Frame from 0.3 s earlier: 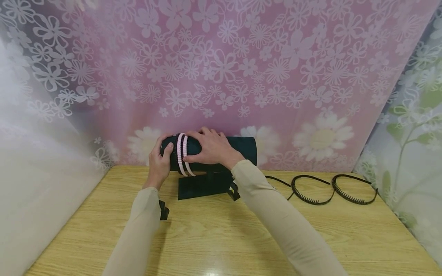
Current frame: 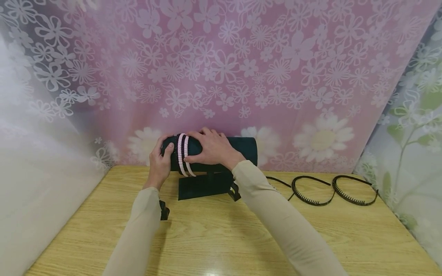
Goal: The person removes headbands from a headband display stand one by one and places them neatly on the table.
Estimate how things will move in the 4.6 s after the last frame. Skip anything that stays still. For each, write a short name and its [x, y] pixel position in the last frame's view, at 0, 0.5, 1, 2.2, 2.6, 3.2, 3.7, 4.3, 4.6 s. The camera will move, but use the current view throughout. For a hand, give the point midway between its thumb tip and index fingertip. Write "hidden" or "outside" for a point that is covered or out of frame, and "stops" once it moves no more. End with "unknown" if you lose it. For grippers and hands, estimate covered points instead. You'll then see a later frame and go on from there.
pink toothed headband: [186, 154] [188, 154] [190, 154] [197, 154] [200, 154] [203, 155] [206, 155] [209, 155] [211, 155]
right hand: [191, 146] [192, 147] [195, 146] [202, 146] [205, 147] [208, 146] [210, 147] [213, 147] [216, 147]

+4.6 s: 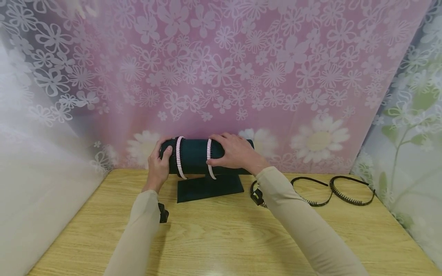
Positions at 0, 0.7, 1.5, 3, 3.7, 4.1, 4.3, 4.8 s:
pink toothed headband: [209, 157] [214, 157] [218, 157] [232, 157] [239, 156] [242, 156] [244, 156] [247, 156]

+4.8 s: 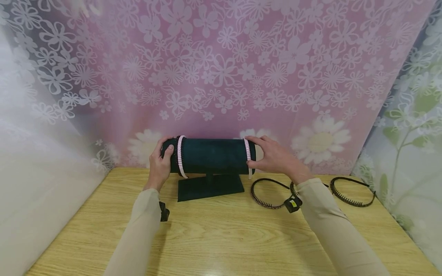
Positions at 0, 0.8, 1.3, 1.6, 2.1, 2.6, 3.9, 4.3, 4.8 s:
pink toothed headband: [249, 156] [252, 154] [252, 154] [252, 154] [256, 154] [266, 158] [297, 185] [304, 190] [315, 198]
right hand: [251, 149] [257, 157] [259, 165] [260, 166] [265, 167] [275, 174] [311, 203] [320, 208] [336, 216]

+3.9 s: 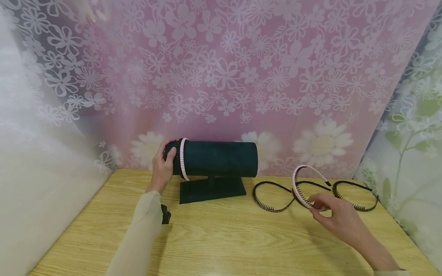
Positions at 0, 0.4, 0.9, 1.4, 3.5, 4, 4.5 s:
pink toothed headband: [299, 188] [306, 193] [317, 201] [334, 213] [369, 242] stops
right hand: [313, 206] [323, 211] [338, 220] [355, 230] unknown

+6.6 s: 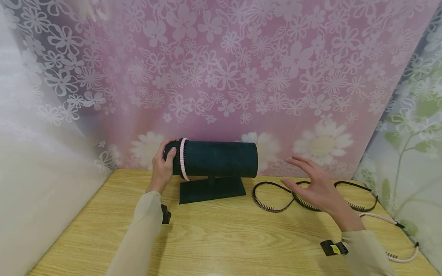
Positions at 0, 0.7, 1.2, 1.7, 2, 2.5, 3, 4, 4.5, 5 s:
right hand: [289, 171] [269, 162] [255, 157] [243, 153] [232, 153] [217, 150] [206, 148] [192, 145] [188, 148] [188, 149]

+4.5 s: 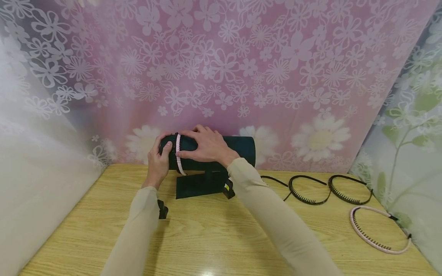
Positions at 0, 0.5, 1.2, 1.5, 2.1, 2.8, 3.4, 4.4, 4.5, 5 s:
pink toothed headband: [178, 153] [180, 153] [183, 153] [183, 154] [185, 153] [192, 153] [198, 154] [208, 154] [209, 154] [214, 154]
right hand: [185, 143] [184, 144] [187, 144] [187, 145] [189, 146] [196, 146] [202, 147] [211, 147] [212, 147] [217, 147]

